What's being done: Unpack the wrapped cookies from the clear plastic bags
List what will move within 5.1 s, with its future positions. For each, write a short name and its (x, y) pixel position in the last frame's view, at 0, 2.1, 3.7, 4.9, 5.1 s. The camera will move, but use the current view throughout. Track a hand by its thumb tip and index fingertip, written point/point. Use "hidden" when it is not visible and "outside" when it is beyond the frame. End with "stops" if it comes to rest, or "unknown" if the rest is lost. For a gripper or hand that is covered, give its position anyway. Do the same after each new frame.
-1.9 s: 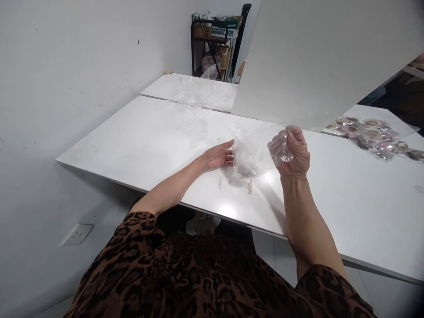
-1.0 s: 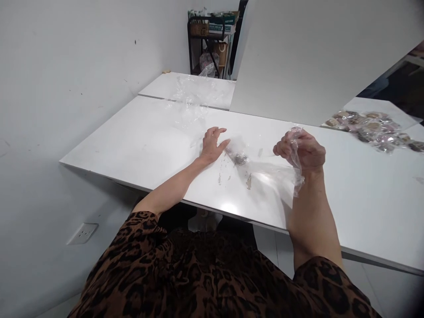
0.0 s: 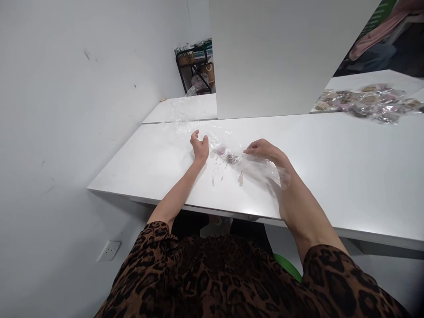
clear plastic bag: (244, 161) hidden (194, 108) (185, 105) (185, 105)
wrapped pink cookie: (221, 152) (219, 167) (219, 167) (230, 146) (227, 145)
wrapped brown cookie: (232, 158) (231, 149) (231, 149) (239, 147) (233, 147)
right hand: (240, 151)/(249, 150) (262, 120)/(262, 117) (235, 137)/(237, 141) (239, 131)/(236, 143) (230, 140)/(231, 143)

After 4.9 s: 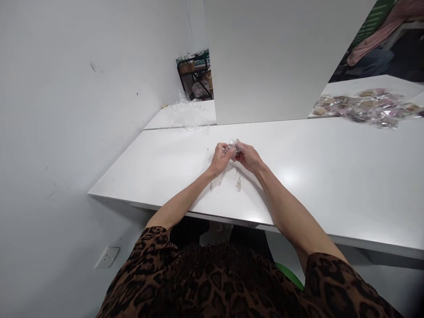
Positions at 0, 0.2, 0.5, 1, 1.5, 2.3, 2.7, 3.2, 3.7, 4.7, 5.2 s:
wrapped pink cookie: (227, 151) (224, 150) (229, 150) (287, 141) (325, 151) hidden hidden hidden hidden hidden hidden
wrapped brown cookie: (237, 153) (230, 152) (230, 152) (290, 143) (327, 154) hidden hidden hidden hidden hidden hidden
clear plastic bag: hidden hidden hidden hidden hidden (209, 124) (209, 124) (208, 127) (215, 135) (213, 147) (211, 154)
left hand: (234, 148)/(228, 148) (228, 145)/(222, 144) (224, 141)/(232, 141) (225, 143)/(231, 140) (229, 145)/(232, 144) (241, 154)/(240, 149) (241, 154)/(241, 150) (230, 149)/(234, 146) (225, 141)/(229, 150) (210, 140)/(214, 141) (199, 136)/(206, 141)
right hand: (236, 137)/(234, 149) (227, 146)/(229, 148) (226, 147)/(230, 148) (274, 144)/(284, 144) (313, 154)/(323, 156) (339, 104)/(344, 103) (275, 136)/(278, 135) (210, 130)/(215, 124) (228, 135)/(235, 135) (241, 143)/(246, 143) (231, 151)/(235, 146)

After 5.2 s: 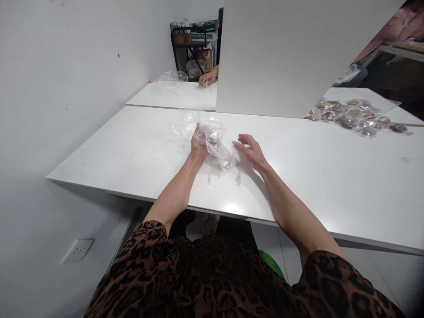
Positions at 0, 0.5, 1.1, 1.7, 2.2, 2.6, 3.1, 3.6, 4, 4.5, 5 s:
clear plastic bag: (212, 143) (212, 147) (220, 144) (230, 151) (226, 162) (227, 155) (219, 153) (223, 165) (213, 167) (217, 172) (220, 170)
wrapped yellow cookie: hidden hidden hidden hidden hidden hidden (235, 150) (230, 166) (226, 169) (222, 172) (222, 172)
wrapped gray-brown cookie: hidden hidden hidden hidden hidden hidden hidden (258, 171) (261, 177) (266, 186) (266, 186)
left hand: (199, 121)/(208, 128) (189, 122)/(196, 124) (173, 122)/(165, 125) (224, 147)/(224, 147) (220, 178)/(226, 186) (211, 172)/(213, 161) (229, 167)/(232, 165) (205, 205)/(212, 202) (205, 169)/(194, 164) (202, 166)/(194, 165) (199, 161)/(192, 164)
right hand: (234, 142)/(236, 137) (230, 152)/(231, 149) (254, 145)/(257, 139) (256, 129)/(257, 140) (234, 154)/(241, 156) (244, 143)/(251, 146) (239, 142)/(250, 148) (251, 137)/(257, 143) (222, 169)/(223, 152) (235, 144)/(241, 151) (254, 136)/(260, 139)

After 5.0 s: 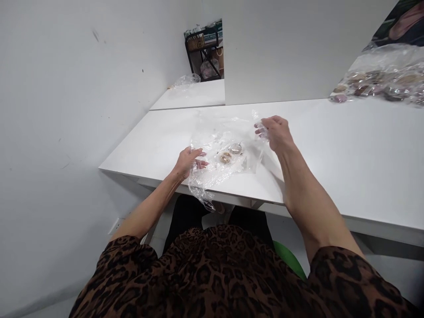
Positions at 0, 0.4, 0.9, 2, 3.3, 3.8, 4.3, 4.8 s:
clear plastic bag: (224, 155) (232, 153) (236, 147) (234, 95) (212, 145) (208, 144) (176, 144) (177, 141)
left hand: (204, 147)/(199, 151) (206, 144)/(194, 138) (222, 129)/(219, 133) (199, 42)/(201, 59) (198, 127)/(197, 130) (194, 121)/(199, 116) (159, 135)/(154, 130) (178, 128)/(175, 131)
right hand: (259, 120)/(265, 122) (281, 116)/(290, 117) (284, 116)/(289, 117) (281, 94)/(269, 104) (233, 148)/(234, 142) (228, 121)/(234, 124) (228, 100)/(228, 106) (202, 125)/(206, 126)

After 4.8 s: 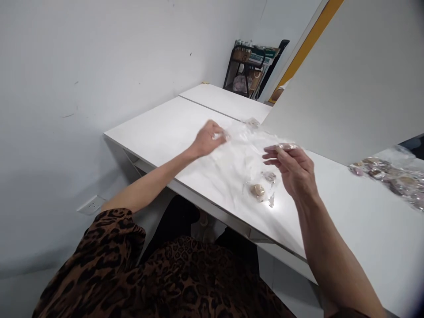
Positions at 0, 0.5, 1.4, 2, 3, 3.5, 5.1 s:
clear plastic bag: (242, 155) (229, 90) (219, 110) stops
clear plastic bag: (253, 125) (253, 125) (269, 117) (339, 146) (335, 173) (319, 184) hidden
wrapped dark brown cookie: hidden hidden hidden (269, 150) (275, 176) hidden hidden
left hand: (230, 135)/(224, 137) (225, 94)/(221, 92) (261, 133)/(261, 126) (274, 145)/(271, 139) (289, 157)/(285, 162) (301, 189)/(300, 175) (367, 94)/(339, 116)
right hand: (277, 151)/(273, 151) (282, 166)/(280, 167) (279, 166)/(275, 169) (290, 162)/(290, 158) (336, 160)/(317, 162) (346, 161)/(315, 155) (288, 166)/(290, 166)

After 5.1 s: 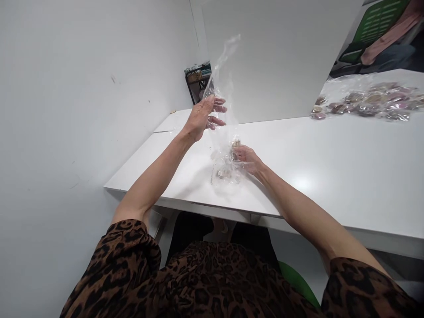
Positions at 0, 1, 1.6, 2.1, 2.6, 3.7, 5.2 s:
clear plastic bag: (224, 133) (224, 93) (235, 98) (253, 106) (224, 164) (177, 120) (178, 122)
wrapped golden-brown cookie: (236, 148) (238, 155) (241, 158) (241, 158) (241, 158) (241, 158) (243, 165)
left hand: (215, 87)/(224, 102) (157, 14)/(196, 3) unknown
right hand: (231, 148)/(236, 147) (246, 134)/(244, 145) (248, 132)/(242, 133) (234, 146)/(231, 143) (234, 147)/(234, 147) (235, 148)/(237, 146) (236, 173)/(237, 163)

